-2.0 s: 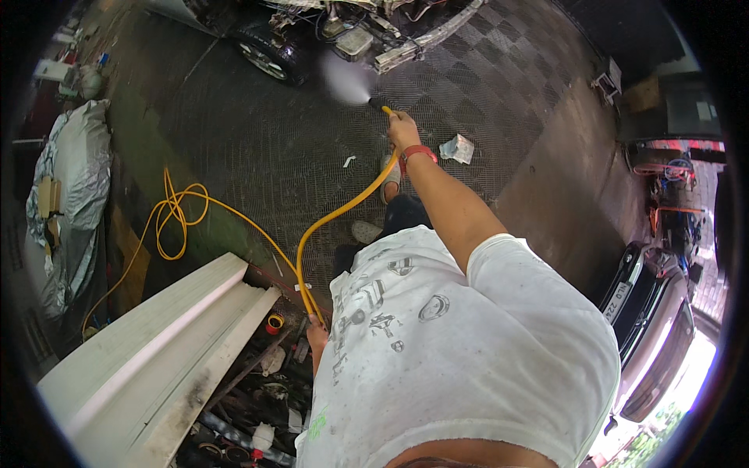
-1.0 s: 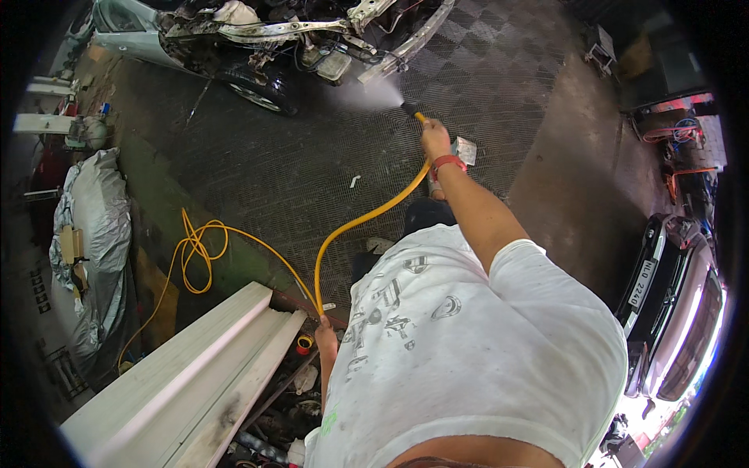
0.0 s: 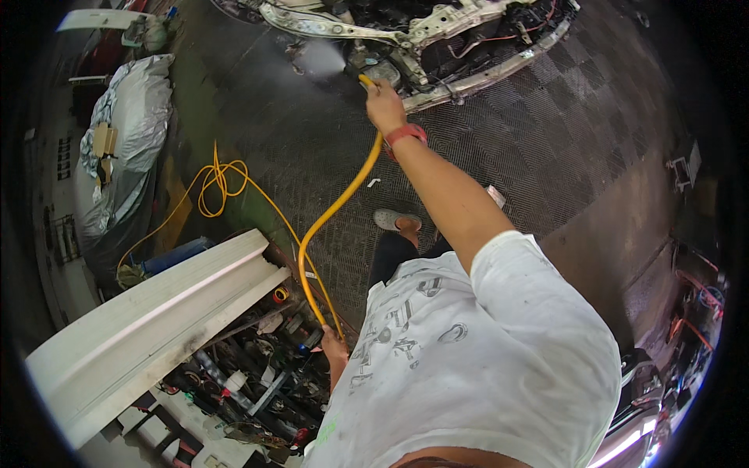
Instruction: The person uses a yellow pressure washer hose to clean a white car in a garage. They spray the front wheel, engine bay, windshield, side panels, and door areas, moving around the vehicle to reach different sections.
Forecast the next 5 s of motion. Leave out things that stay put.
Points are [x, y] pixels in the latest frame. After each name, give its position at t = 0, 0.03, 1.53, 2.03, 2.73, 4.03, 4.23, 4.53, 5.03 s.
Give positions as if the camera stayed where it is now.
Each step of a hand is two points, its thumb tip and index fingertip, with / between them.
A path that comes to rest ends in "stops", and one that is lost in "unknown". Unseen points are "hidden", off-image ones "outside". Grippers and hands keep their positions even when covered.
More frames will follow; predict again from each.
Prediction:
yellow pressure washer hose with black nozzle: [331, 211] [327, 210] [307, 195] [318, 187] [317, 165] [267, 157] [247, 132] [226, 96] [214, 77]
left hand: [325, 320]/[337, 333] [327, 322]/[340, 336] [330, 309]/[342, 325] [321, 294]/[331, 312] [341, 303]/[354, 324] [303, 263]/[317, 278] [284, 244]/[298, 260] [245, 211]/[255, 225] [199, 178]/[204, 194]
right hand: [379, 87]/[382, 84] [366, 82]/[370, 80] [310, 76]/[313, 75] [347, 54]/[346, 59] [330, 73]/[332, 78] [259, 41]/[268, 41] [239, 29]/[248, 30] [231, 17]/[237, 20] [234, 16]/[238, 21]

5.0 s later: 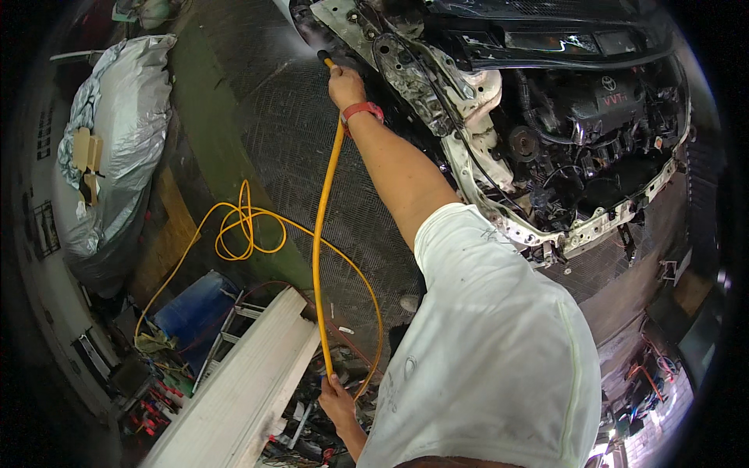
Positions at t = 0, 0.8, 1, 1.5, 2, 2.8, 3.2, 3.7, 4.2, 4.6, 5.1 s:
yellow pressure washer hose with black nozzle: [321, 216] [309, 192] [306, 195] [303, 217] [333, 285] [336, 240] [337, 225] [324, 243] [348, 295] [374, 301] [351, 266]
left hand: [333, 374]/[337, 383] [302, 343]/[306, 359] [308, 345]/[312, 362] [325, 364]/[329, 374] [355, 384]/[358, 387] [359, 370]/[360, 374] [354, 363]/[359, 370] [359, 371]/[364, 378] [376, 380]/[379, 381] [388, 388]/[389, 389] [385, 375]/[390, 379]
right hand: [335, 65]/[334, 71] [346, 69]/[348, 76] [341, 68]/[342, 75] [328, 70]/[329, 75] [332, 32]/[332, 38] [346, 80]/[350, 86] [348, 81]/[353, 87] [333, 76]/[337, 79] [335, 45]/[345, 28] [376, 67]/[377, 56] [349, 103]/[346, 110]

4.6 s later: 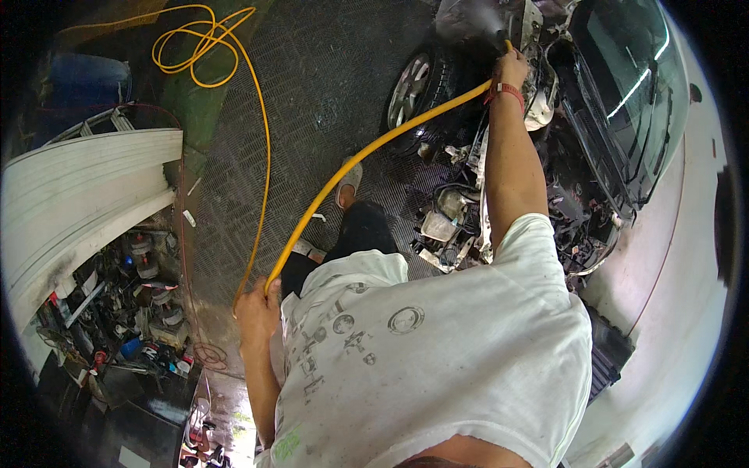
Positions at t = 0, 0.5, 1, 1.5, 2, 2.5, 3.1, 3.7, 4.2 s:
yellow pressure washer hose with black nozzle: [357, 158] [352, 116] [344, 95] [292, 48] [296, 47] [321, 49] [337, 20] [314, 25] [307, 56]
left hand: [276, 280]/[267, 286] [283, 260]/[278, 272] [262, 218]/[257, 235] [210, 142]/[206, 161] [225, 84]/[219, 96] [249, 65]/[241, 75] [263, 49]/[256, 56] [219, 60]/[212, 70] [208, 89]/[198, 98]
right hand: [510, 49]/[511, 46] [451, 40]/[445, 40] [456, 56]/[449, 55] [414, 19]/[406, 16] [392, 29]/[384, 31] [414, 43]/[409, 48] outside/[411, 4] [400, 18]/[390, 21] [426, 46]/[419, 55]

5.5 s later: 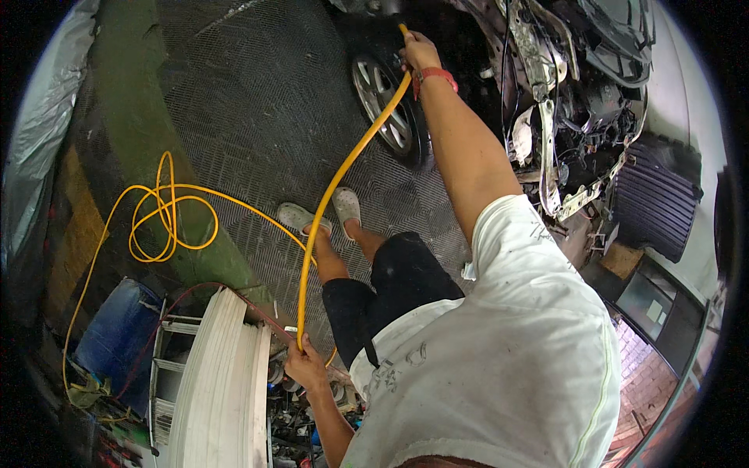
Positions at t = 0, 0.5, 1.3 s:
yellow pressure washer hose with black nozzle: [335, 183] [341, 181] [369, 262]
left hand: [303, 335]/[304, 345] [306, 324]/[305, 334] [331, 356]/[327, 362]
right hand: [405, 34]/[403, 34] [424, 59]/[425, 57] [420, 115]/[420, 103]

